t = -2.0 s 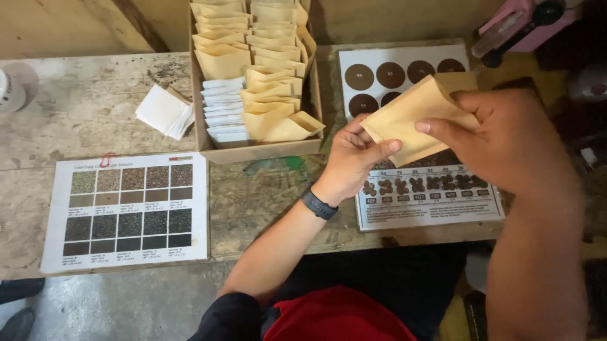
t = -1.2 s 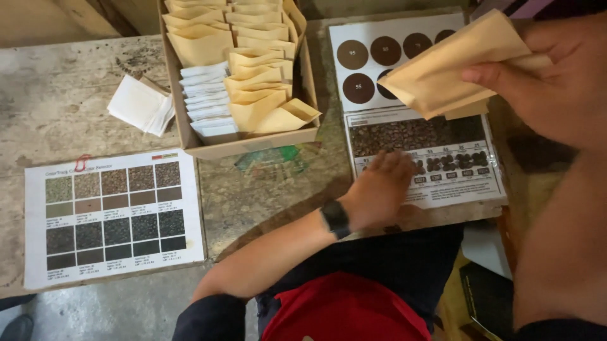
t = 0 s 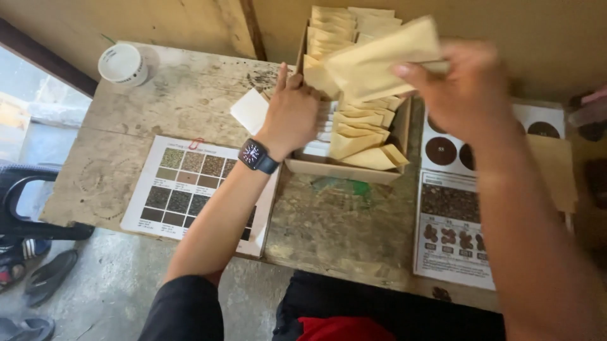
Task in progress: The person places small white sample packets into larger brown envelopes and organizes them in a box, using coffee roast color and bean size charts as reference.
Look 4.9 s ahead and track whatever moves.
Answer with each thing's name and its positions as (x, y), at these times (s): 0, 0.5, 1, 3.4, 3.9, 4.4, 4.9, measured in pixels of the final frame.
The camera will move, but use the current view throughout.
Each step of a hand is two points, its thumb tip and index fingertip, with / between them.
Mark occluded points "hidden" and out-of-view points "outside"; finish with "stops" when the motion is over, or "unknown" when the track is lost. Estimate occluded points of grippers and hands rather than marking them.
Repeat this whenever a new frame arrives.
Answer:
brown paper envelope: (384, 60) (319, 77) (313, 91) (331, 91) stops
small white sample packet: hidden hidden hidden (323, 87) (468, 169) (586, 256) (568, 267)
left hand: (310, 114)/(315, 105) (301, 128)/(305, 127) (305, 116)/(305, 116) (302, 81)/(303, 78) (434, 162)/(430, 158) (578, 236)/(580, 237) (587, 246)/(586, 243)
right hand: (400, 74)/(407, 64) (331, 74)/(361, 81) (328, 95)/(324, 99) unknown

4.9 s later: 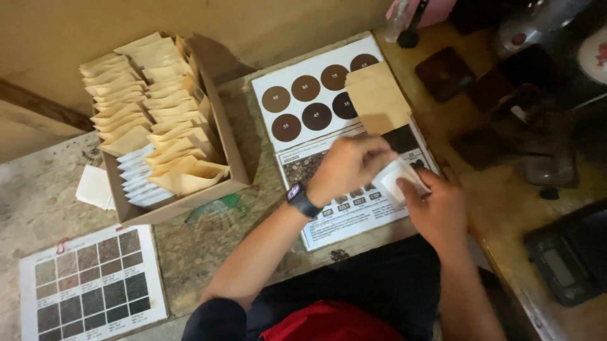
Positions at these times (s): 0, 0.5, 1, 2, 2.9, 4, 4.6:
brown paper envelope: (377, 98) (377, 98) (382, 90) (379, 91) (331, 155) (328, 167) (306, 175)
left hand: (394, 158)/(393, 156) (386, 134)/(380, 123) (388, 131)/(375, 120) (368, 122)/(368, 122) (343, 188)/(341, 180) (346, 194)/(340, 188) (339, 193)/(333, 198)
right hand: (396, 183)/(409, 187) (405, 175)/(410, 174) (404, 174)/(411, 172) (405, 175)/(426, 161) (343, 199)/(346, 181) (346, 204)/(343, 194) (340, 204)/(335, 189)

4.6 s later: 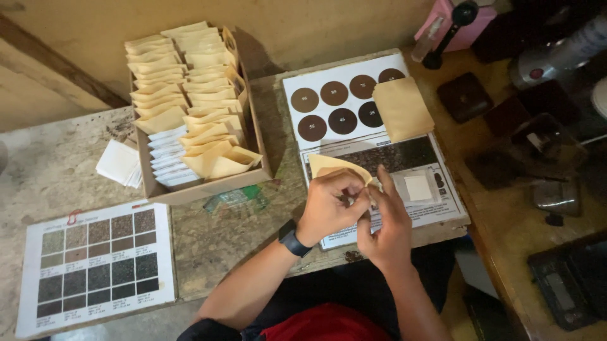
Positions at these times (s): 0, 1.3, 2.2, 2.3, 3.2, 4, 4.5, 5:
brown paper envelope: (339, 170) (366, 203) (371, 204) (372, 205) (378, 202) (345, 184) (341, 180) (339, 175)
left hand: (370, 191)/(363, 195) (362, 191)/(376, 174) (352, 184)/(373, 167) (353, 185)/(374, 167) (348, 187)/(367, 164) (344, 158)/(341, 152) (325, 151)/(332, 158) (318, 146)/(329, 159)
right hand: (367, 203)/(366, 187) (385, 215)/(366, 213) (393, 220)/(376, 222) (392, 219)/(375, 222) (397, 217)/(381, 209) (364, 202)/(366, 208) (427, 185)/(436, 176) (409, 191)/(424, 188)

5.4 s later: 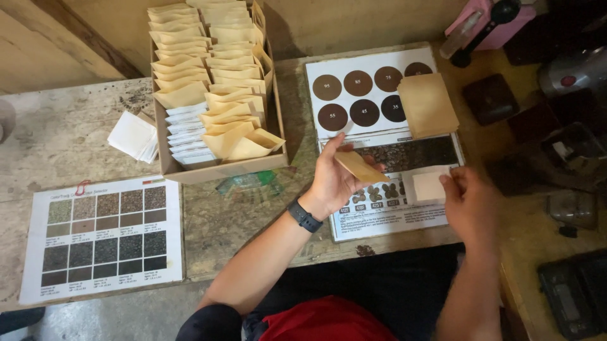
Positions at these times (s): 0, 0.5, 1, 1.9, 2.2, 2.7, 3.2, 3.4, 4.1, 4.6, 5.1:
brown paper envelope: (360, 168) (360, 169) (356, 168) (356, 167) (356, 169) (358, 171) (370, 168) (376, 155) (371, 170) stops
small white sample packet: (429, 186) (431, 184) (395, 190) (380, 188) (367, 177) (371, 177) (408, 174) (423, 171) (403, 176) (400, 171) (400, 164)
left hand: (341, 135)/(350, 151) (341, 135)/(349, 152) (342, 134)/(352, 148) (345, 137)/(356, 150) (345, 141)/(354, 154) (345, 142)/(353, 156) (355, 135)/(371, 156) (365, 136)/(346, 142) (365, 180)/(374, 141) (363, 181)/(371, 144) (361, 182)/(369, 144)
right hand: (443, 179)/(445, 180) (455, 196)/(443, 192) (412, 193)/(396, 191) (377, 193)/(387, 182) (379, 190)/(367, 181) (375, 185)/(367, 179) (396, 165)/(397, 160) (410, 158)/(412, 151) (393, 166)/(389, 158) (392, 168)/(385, 157) (386, 164)/(398, 153)

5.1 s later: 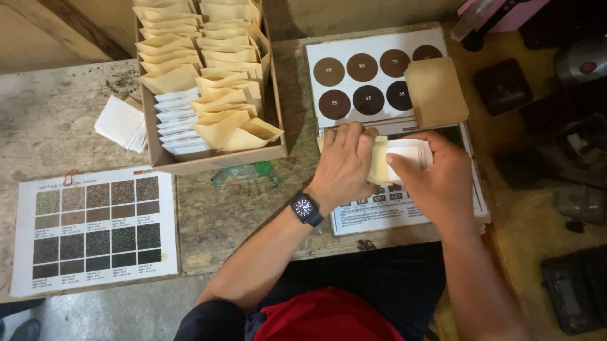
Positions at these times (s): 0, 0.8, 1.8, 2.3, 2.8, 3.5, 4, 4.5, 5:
brown paper envelope: (376, 159) (382, 150) (370, 127) (375, 140) (377, 144) (358, 134) (270, 145) (140, 63) (155, 75)
small white sample packet: (407, 158) (415, 149) (389, 156) (386, 158) hidden hidden hidden hidden hidden
left hand: (363, 174)/(373, 135) (385, 171)/(382, 121) (380, 155)/(375, 166) (383, 157)/(384, 167) (388, 166)/(390, 177) (365, 169)/(369, 181) (250, 173)/(267, 176) (167, 122)/(168, 102) (176, 124)/(170, 114)
right hand: (391, 157)/(404, 145) (404, 149)/(407, 141) (395, 162)/(393, 165) (396, 160)/(396, 168) (402, 165)/(394, 164) (391, 168)/(385, 161) (309, 170)/(305, 146) (175, 69)/(174, 56) (183, 67)/(180, 68)

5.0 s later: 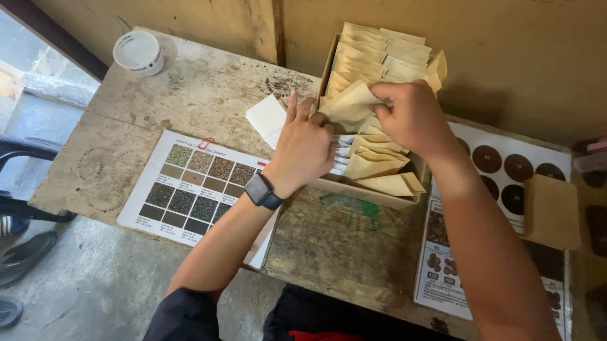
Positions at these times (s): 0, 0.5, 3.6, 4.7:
brown paper envelope: (349, 105) (336, 108) hidden (365, 117)
small white sample packet: (343, 138) (343, 138) (394, 143) (506, 276)
left hand: (333, 146)/(329, 135) (324, 131)/(326, 128) (365, 123)/(382, 119) (509, 270)/(525, 251)
right hand: (376, 109)/(374, 109) (353, 122)/(341, 117) (521, 278)/(541, 249) (508, 278)/(511, 275)

